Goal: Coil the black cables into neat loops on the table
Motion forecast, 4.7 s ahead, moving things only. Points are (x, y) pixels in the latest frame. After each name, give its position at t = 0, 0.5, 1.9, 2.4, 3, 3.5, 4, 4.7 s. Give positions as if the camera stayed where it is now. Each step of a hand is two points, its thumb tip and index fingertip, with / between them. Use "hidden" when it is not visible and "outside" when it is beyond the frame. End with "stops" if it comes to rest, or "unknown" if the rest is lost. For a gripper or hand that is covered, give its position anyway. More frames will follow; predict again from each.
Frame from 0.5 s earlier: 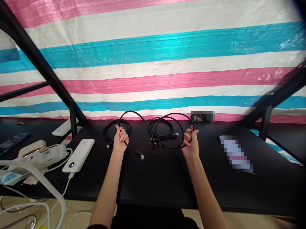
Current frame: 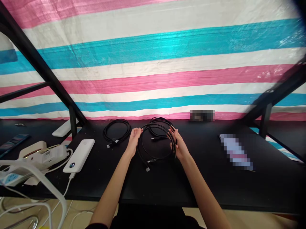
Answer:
black cable: (156, 144) (154, 142) (157, 147) (155, 143) (155, 140) (155, 141) (155, 148) (156, 152)
left hand: (140, 129)/(140, 130) (142, 129)/(142, 134) (140, 128)/(141, 142) (137, 129)/(138, 134) (140, 131)/(135, 145) (144, 131)/(143, 132) (144, 135)/(144, 133) (147, 137)/(149, 133)
right hand: (174, 128)/(170, 127) (171, 130)/(166, 126) (171, 130)/(175, 141) (169, 131)/(167, 133) (166, 133)/(164, 132) (165, 135)/(164, 132) (161, 137)/(161, 131) (163, 137)/(161, 133)

